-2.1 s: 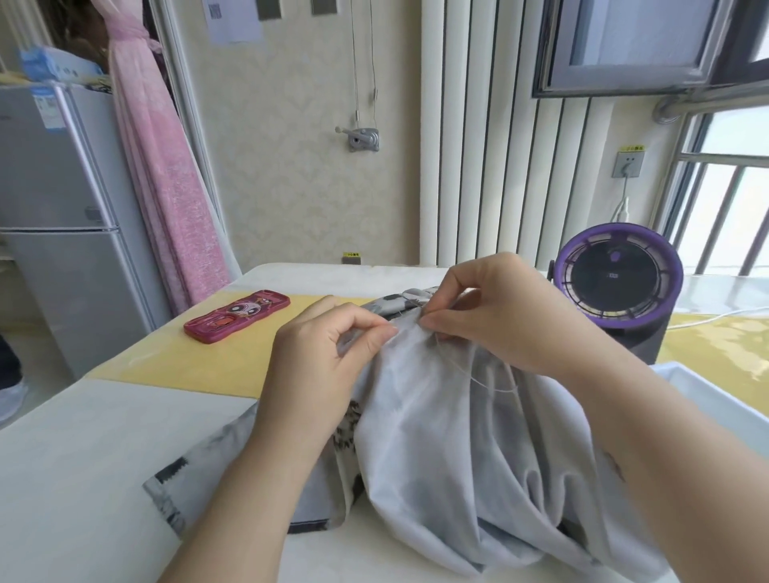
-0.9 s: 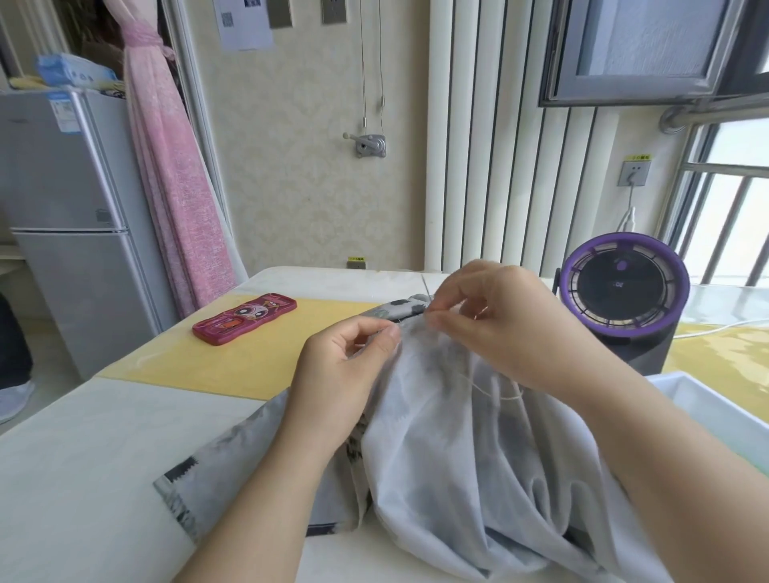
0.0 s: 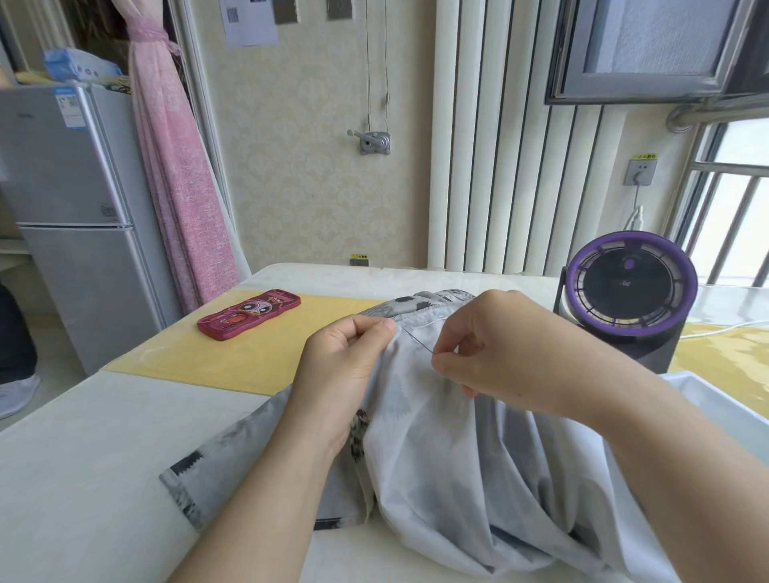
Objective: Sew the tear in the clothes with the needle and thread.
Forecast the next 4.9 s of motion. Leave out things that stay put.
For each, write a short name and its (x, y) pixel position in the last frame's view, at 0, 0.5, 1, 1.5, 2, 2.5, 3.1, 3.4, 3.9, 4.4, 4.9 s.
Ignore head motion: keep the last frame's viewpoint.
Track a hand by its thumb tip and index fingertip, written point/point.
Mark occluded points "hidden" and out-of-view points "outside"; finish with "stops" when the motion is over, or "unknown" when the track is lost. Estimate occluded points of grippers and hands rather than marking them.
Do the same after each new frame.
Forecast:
sewing needle with white thread: (418, 340) (424, 343) (422, 344) (420, 296) (422, 305) (518, 238) (510, 278) (447, 280) (456, 317) (449, 324) (448, 325)
left hand: (391, 319)/(397, 325) (402, 319)/(410, 325) (404, 315)/(414, 320) (436, 323)/(446, 328) (436, 331)/(454, 331) (441, 326)/(452, 327) (430, 330)/(447, 329) (429, 332)/(449, 328) (439, 344)/(445, 343) (429, 336)/(438, 337) (429, 333)/(440, 338)
right hand: (438, 350)/(436, 375) (448, 353)/(448, 383) (425, 350)/(435, 346) (420, 294)/(434, 330) (426, 313)/(438, 333) (488, 248)/(491, 258) (506, 252)/(511, 270) (439, 284)/(450, 300) (470, 303)/(453, 309) (469, 316)/(452, 324) (464, 318)/(453, 328)

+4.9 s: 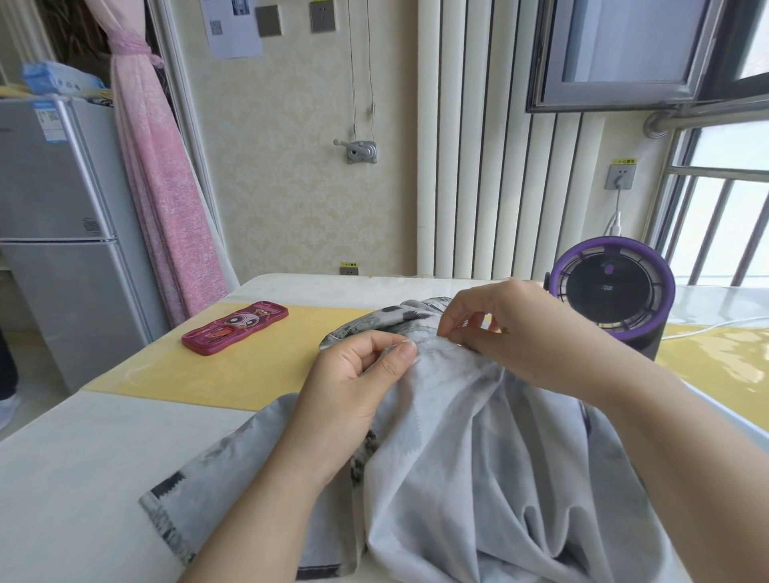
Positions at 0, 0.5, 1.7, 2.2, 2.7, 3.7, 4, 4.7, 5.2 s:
sewing needle with white thread: (431, 335) (427, 339) (463, 240) (402, 350) (462, 258) (459, 335) (452, 318) (456, 313) (455, 311)
left hand: (411, 345)/(423, 350) (412, 348)/(426, 348) (389, 338)/(398, 344) (390, 340)/(397, 344) (387, 346)/(394, 353) (410, 365)/(410, 368) (406, 362)/(411, 368) (411, 348)/(407, 350) (409, 356)/(394, 342)
right hand: (448, 328)/(436, 339) (443, 331)/(432, 344) (449, 240)/(457, 252) (388, 355)/(403, 361) (403, 299)/(416, 315) (450, 361)/(471, 345) (433, 354)/(450, 358) (441, 346)/(456, 352) (438, 345)/(453, 353)

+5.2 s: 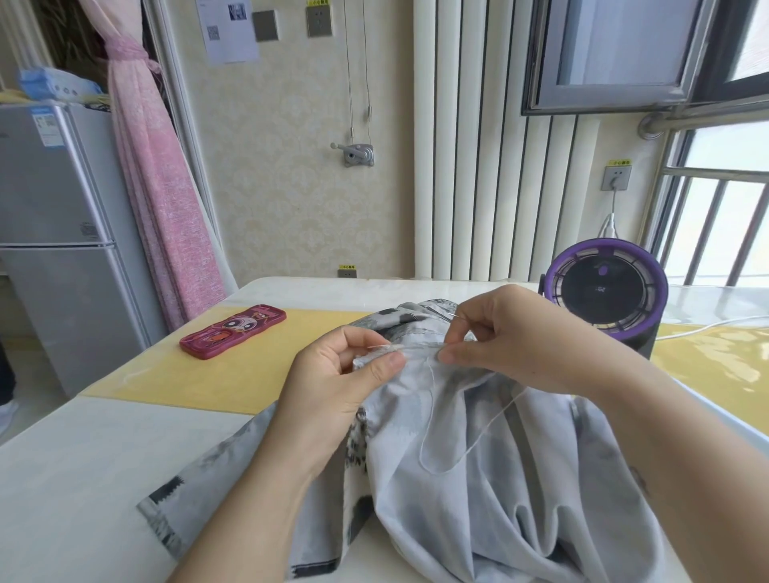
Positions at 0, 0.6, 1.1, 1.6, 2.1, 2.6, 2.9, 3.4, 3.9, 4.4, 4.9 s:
sewing needle with white thread: (449, 314) (446, 323) (436, 332) (408, 351) (410, 360) (411, 358) (416, 361) (397, 364) (400, 314) (490, 267) (460, 294)
left hand: (404, 358)/(390, 345) (405, 369)/(402, 342) (420, 365)/(417, 366) (402, 356)/(401, 358) (398, 355)/(399, 354) (393, 354)/(394, 355) (415, 357)/(413, 360) (381, 338)/(384, 342) (409, 351)/(414, 352) (418, 358)/(418, 360) (412, 364)/(407, 362)
right hand: (433, 348)/(448, 355) (435, 356)/(452, 362) (428, 356)/(436, 355) (431, 343)/(420, 376) (437, 361)/(427, 393) (441, 360)/(429, 390) (439, 359)/(433, 387) (405, 368)/(404, 370) (414, 341)/(424, 323) (479, 265)/(480, 266) (470, 296)/(469, 303)

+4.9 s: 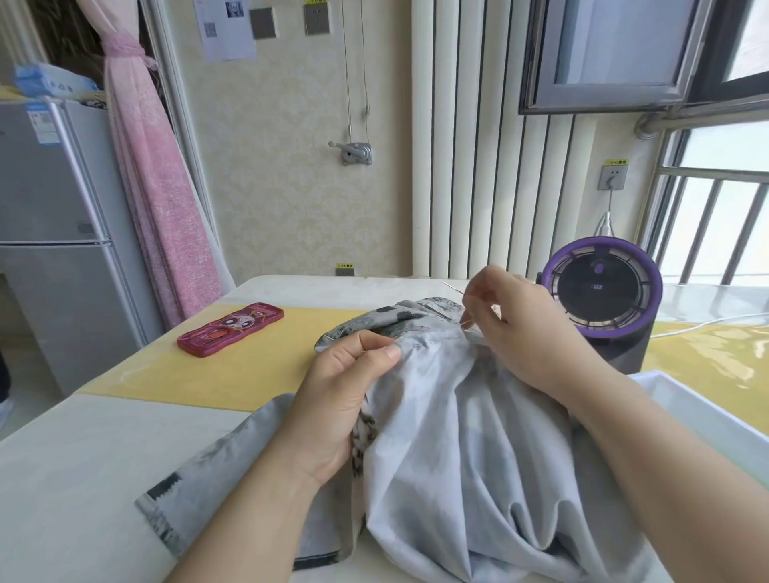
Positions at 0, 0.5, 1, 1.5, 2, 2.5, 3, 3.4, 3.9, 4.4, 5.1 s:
sewing needle with white thread: (457, 291) (421, 302) (432, 349) (430, 349) (426, 348) (411, 352) (400, 356) (443, 254) (420, 312) (440, 287) (471, 277)
left hand: (409, 360)/(404, 358) (415, 361)/(413, 358) (412, 361)/(414, 357) (419, 359)/(417, 353) (421, 361)/(418, 354) (429, 364)/(429, 360) (406, 354)/(420, 348) (388, 352)/(393, 355) (397, 352)/(399, 349) (396, 347)/(401, 347) (387, 350)/(391, 344)
right hand: (467, 293)/(466, 301) (430, 305)/(438, 315) (446, 340)/(432, 350) (449, 347)/(437, 359) (441, 347)/(429, 363) (424, 336)/(415, 347) (400, 359)/(403, 365) (436, 271)/(418, 280) (393, 335)/(416, 353) (422, 309)/(421, 310) (461, 290)/(452, 287)

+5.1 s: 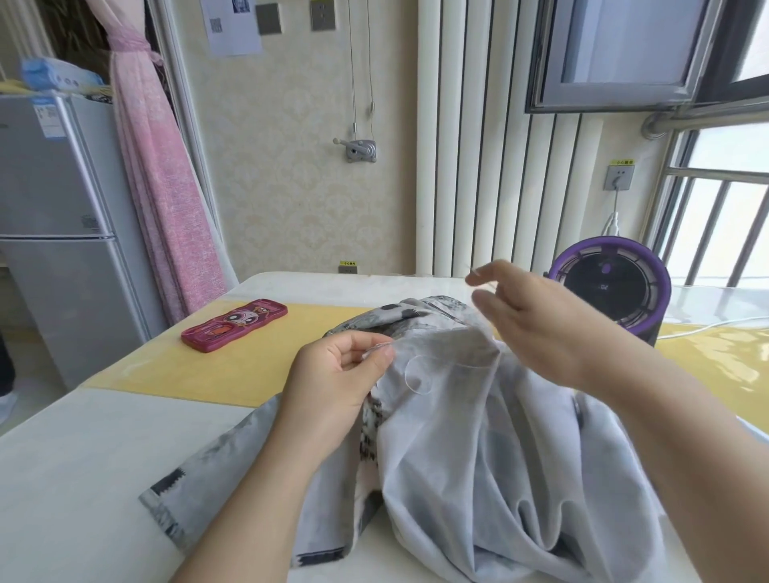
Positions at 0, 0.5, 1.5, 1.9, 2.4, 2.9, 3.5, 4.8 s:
sewing needle with white thread: (478, 275) (411, 348) (411, 349) (395, 344) (393, 304) (470, 282) (492, 262) (444, 341)
left hand: (392, 347)/(397, 341) (390, 342)/(394, 344) (409, 348)/(419, 351) (381, 332)/(388, 331) (401, 338)/(402, 332) (416, 346)/(419, 340) (399, 341)/(409, 341) (419, 356)/(425, 354)
right hand: (468, 288)/(459, 285) (438, 351)/(436, 380) (414, 347)/(415, 349) (410, 356)/(404, 368) (415, 313)/(428, 313) (453, 274)/(448, 288) (483, 262)/(466, 283) (461, 338)/(427, 339)

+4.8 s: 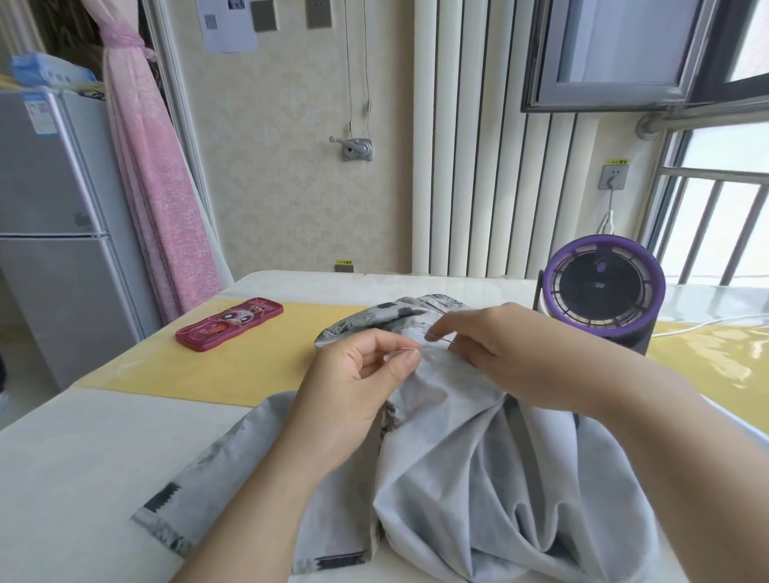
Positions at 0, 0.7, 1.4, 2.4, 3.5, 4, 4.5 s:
sewing needle with white thread: (441, 339) (429, 343) (427, 343) (476, 223) (409, 302) (467, 294) (472, 292)
left hand: (416, 355)/(422, 352) (413, 352)/(420, 349) (417, 356)/(424, 350) (392, 346)/(400, 347) (385, 338)/(391, 339) (395, 342)/(402, 340) (396, 348)/(398, 342)
right hand: (458, 336)/(424, 337) (454, 336)/(428, 349) (455, 337)/(428, 354) (457, 242)/(457, 253) (401, 306)/(410, 329) (445, 333)/(470, 340) (450, 321)/(462, 318)

